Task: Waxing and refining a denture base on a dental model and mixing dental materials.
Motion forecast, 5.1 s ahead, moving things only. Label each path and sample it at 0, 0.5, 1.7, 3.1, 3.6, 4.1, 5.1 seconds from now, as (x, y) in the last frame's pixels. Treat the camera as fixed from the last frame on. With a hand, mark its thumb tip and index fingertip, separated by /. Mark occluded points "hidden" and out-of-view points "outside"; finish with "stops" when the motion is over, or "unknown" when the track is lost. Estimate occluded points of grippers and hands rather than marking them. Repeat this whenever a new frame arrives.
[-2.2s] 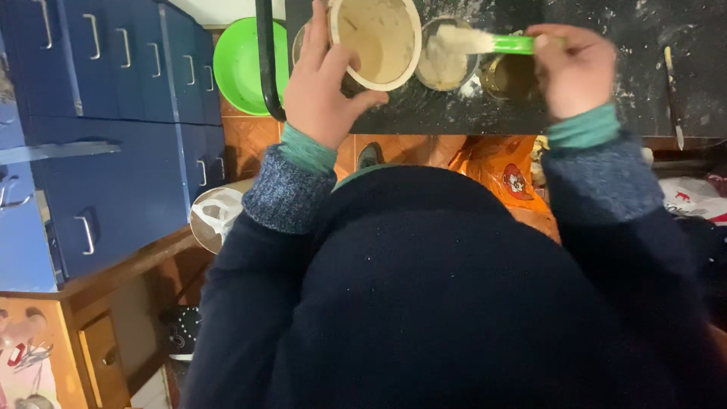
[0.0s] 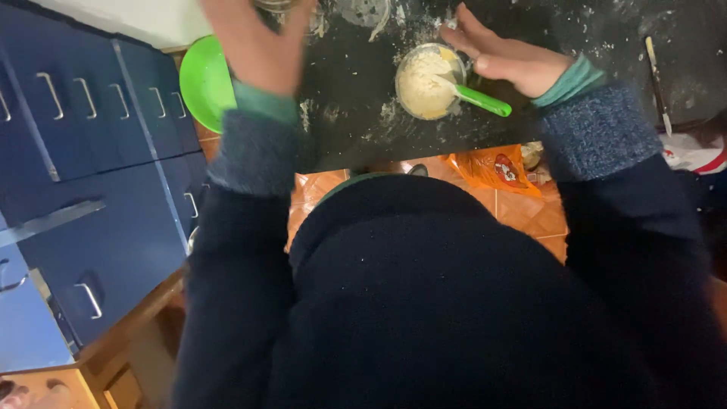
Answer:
clear plastic mixing cup: (429, 82) (428, 85) (396, 105) (445, 44) stops
purple plastic bowl: hidden hidden hidden outside (504, 3) (502, 9) (504, 3)
glass jar: (276, 5) hidden hidden outside stops
left hand: (322, 21)/outside (402, 97)/(401, 71) (357, 130)/(350, 99) (373, 122)/(373, 95) (408, 130)/(411, 104) stops
right hand: (476, 67)/(454, 13) (442, 91)/(418, 35) (478, 90)/outside outside (512, 61)/(533, 40) (510, 67)/(530, 48) (513, 62)/(532, 44)

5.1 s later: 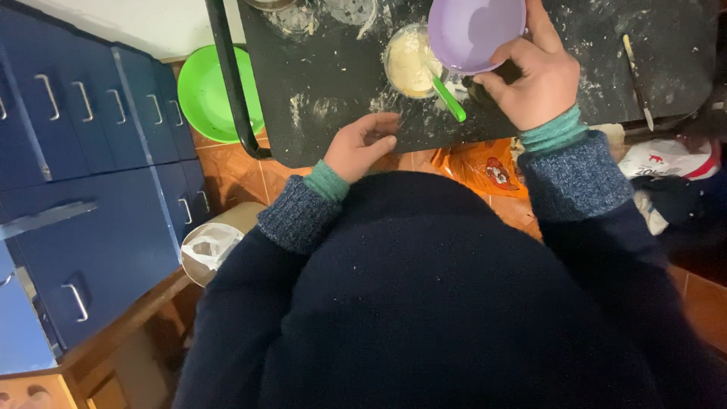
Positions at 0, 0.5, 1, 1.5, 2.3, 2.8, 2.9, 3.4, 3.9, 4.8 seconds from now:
clear plastic mixing cup: (416, 61) (416, 61) (416, 61) (439, 77) (424, 77) stops
green-handled spatula: (443, 92) (443, 92) (443, 92) (482, 91) (446, 76) (442, 80) (440, 73) (436, 79) (438, 90) (452, 88)
purple plastic bowl: (476, 26) outside hidden hidden hidden hidden hidden hidden hidden hidden
left hand: (392, 142)/(395, 116) (378, 144)/(380, 119) (366, 132)/(367, 109) (428, 122)/(413, 27) (430, 105)/(416, 38) (427, 104)/(413, 36) (427, 103)/(412, 37) (426, 96)/(412, 44) (426, 106)/(411, 40) (424, 107)/(410, 38)
right hand: (485, 80)/(501, 64) outside unknown

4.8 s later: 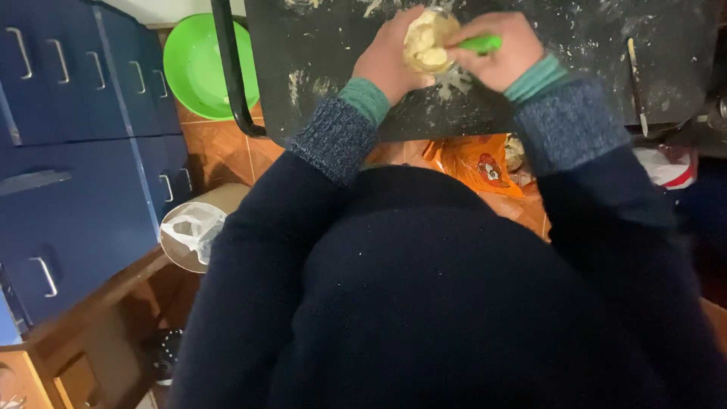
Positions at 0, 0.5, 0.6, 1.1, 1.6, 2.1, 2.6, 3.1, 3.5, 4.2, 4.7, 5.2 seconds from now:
clear plastic mixing cup: (432, 42) (429, 44) (431, 48) (443, 58) (443, 58) (443, 58) (443, 58) (443, 58) (443, 58) (443, 58) (460, 41) (451, 40)
green-handled spatula: (469, 45) (451, 62) (452, 67) (465, 80) (465, 80) (465, 80) (465, 80) (465, 80) (465, 80) (465, 80) (491, 51) (487, 56)
purple plastic bowl: hidden hidden hidden hidden (496, 19) (504, 25) (502, 22) (505, 20) (511, 8) hidden hidden hidden
left hand: (427, 85)/(418, 9) (425, 83)/(418, 14) (421, 89)/(418, 11) (374, 146)/(361, 80) (389, 141)/(386, 93) (410, 142)/(412, 94) (411, 143)/(412, 97) (411, 143)/(411, 97) (411, 142)/(409, 97) (386, 136)/(379, 95) (440, 95)/(435, 2) (439, 90)/(431, 4)
right hand: (449, 53)/(449, 43) (440, 63)/(435, 50) (458, 63)/(447, 39) (474, 28)/(476, 11) (504, 57)/(524, 42) (508, 77)/(529, 57) (505, 73)/(525, 56) (508, 72)/(529, 56) (512, 52)/(531, 40) outside (468, 72)/(470, 45) (462, 70)/(464, 54)

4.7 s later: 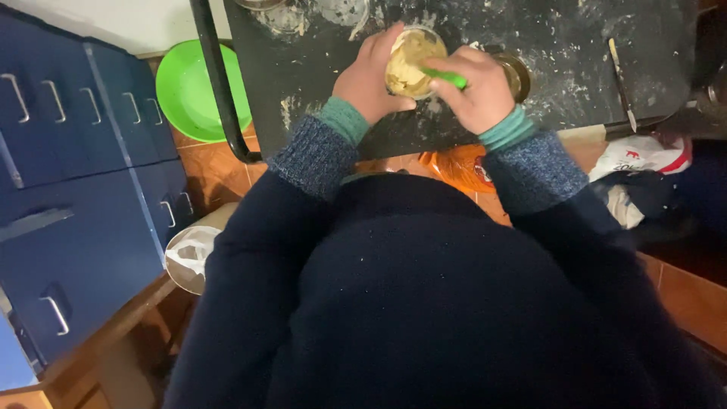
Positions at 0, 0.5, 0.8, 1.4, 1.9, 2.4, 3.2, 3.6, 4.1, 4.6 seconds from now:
clear plastic mixing cup: (415, 62) (407, 61) (401, 64) (400, 68) (401, 66) (401, 62) (400, 73) (396, 80) stops
green-handled spatula: (438, 75) (434, 80) (419, 57) (424, 52) (424, 53) (420, 50) (425, 90) stops
purple plastic bowl: hidden hidden hidden hidden hidden hidden hidden hidden (453, 7) (463, 26)
left hand: (409, 109)/(395, 21) (409, 104)/(392, 23) (407, 100)/(390, 25) (403, 98)/(389, 28) (402, 100)/(387, 25) (403, 97)/(385, 23) (398, 112)/(386, 27) (348, 166)/(328, 100) (364, 170)/(353, 118) (388, 167)/(384, 115)
right hand: (432, 87)/(432, 61) (426, 85)/(426, 70) (414, 65)/(412, 56) (419, 55)/(418, 48) (414, 52)/(415, 50) (411, 52)/(410, 46) (446, 66)/(419, 41) outside (458, 53)/(475, 36) (470, 78)/(484, 63)

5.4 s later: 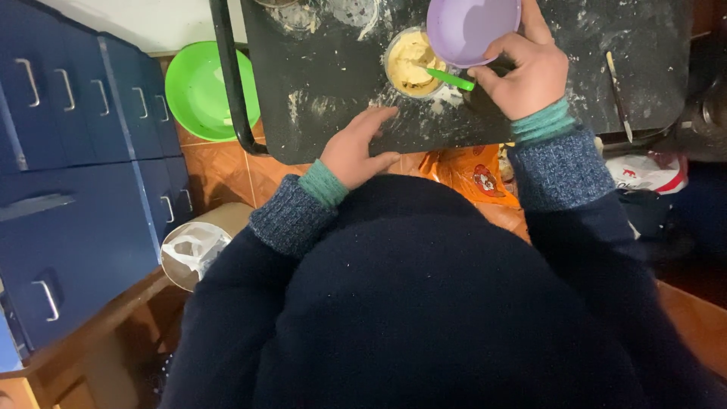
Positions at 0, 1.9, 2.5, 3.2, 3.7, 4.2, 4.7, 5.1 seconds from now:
clear plastic mixing cup: (416, 62) (416, 62) (432, 64) (425, 72) (428, 74) (425, 84) (409, 112) (392, 97)
green-handled spatula: (443, 76) (443, 76) (472, 61) (468, 61) (465, 46) (453, 86) (402, 86) (416, 71)
left hand: (396, 160)/(394, 108) (383, 137)/(377, 88) (422, 113)/(419, 26) (420, 112)/(412, 33) (419, 112)/(413, 29) (390, 82)/(409, 39) (403, 80)/(426, 68) (383, 66)/(408, 56)
right hand: (479, 73)/(493, 61) (477, 1)/outside (463, 68)/(455, 56) (455, 70)/(453, 63) (449, 51)/(451, 41) (470, 85)/(469, 73) (449, 84)/(436, 65) (469, 86)/(476, 82)

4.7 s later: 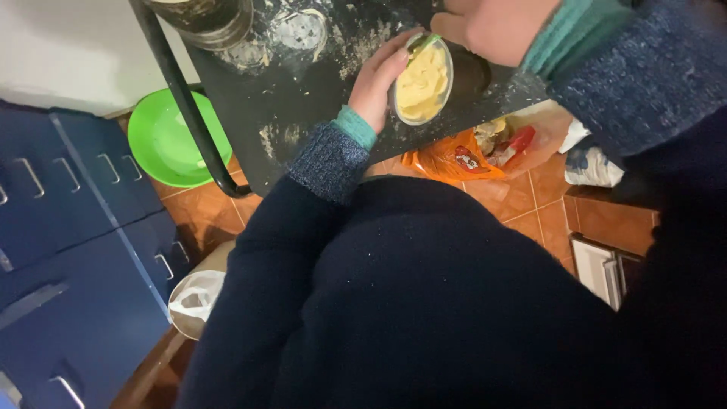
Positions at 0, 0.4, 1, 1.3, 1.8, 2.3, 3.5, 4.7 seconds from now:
clear plastic mixing cup: (421, 78) (405, 67) (392, 61) (389, 58) (396, 58) (399, 50) (412, 52) (396, 45)
green-handled spatula: (425, 43) (427, 32) (409, 41) (411, 42) (413, 44) (429, 58) (420, 49) (424, 40)
left hand: (399, 52)/(416, 36) (375, 43)/(397, 28) (359, 36)/(382, 20) (357, 34)/(381, 23) (361, 32)/(388, 20) (363, 26)/(393, 20) (375, 23)/(409, 23) (357, 12)/(391, 16)
right hand: (457, 38)/(439, 22) (469, 41)/(476, 34) (410, 52)/(435, 45) (414, 74)/(430, 68) (417, 50)/(436, 44) (435, 60)/(449, 49) (439, 42)/(453, 37) (421, 51)/(452, 43)

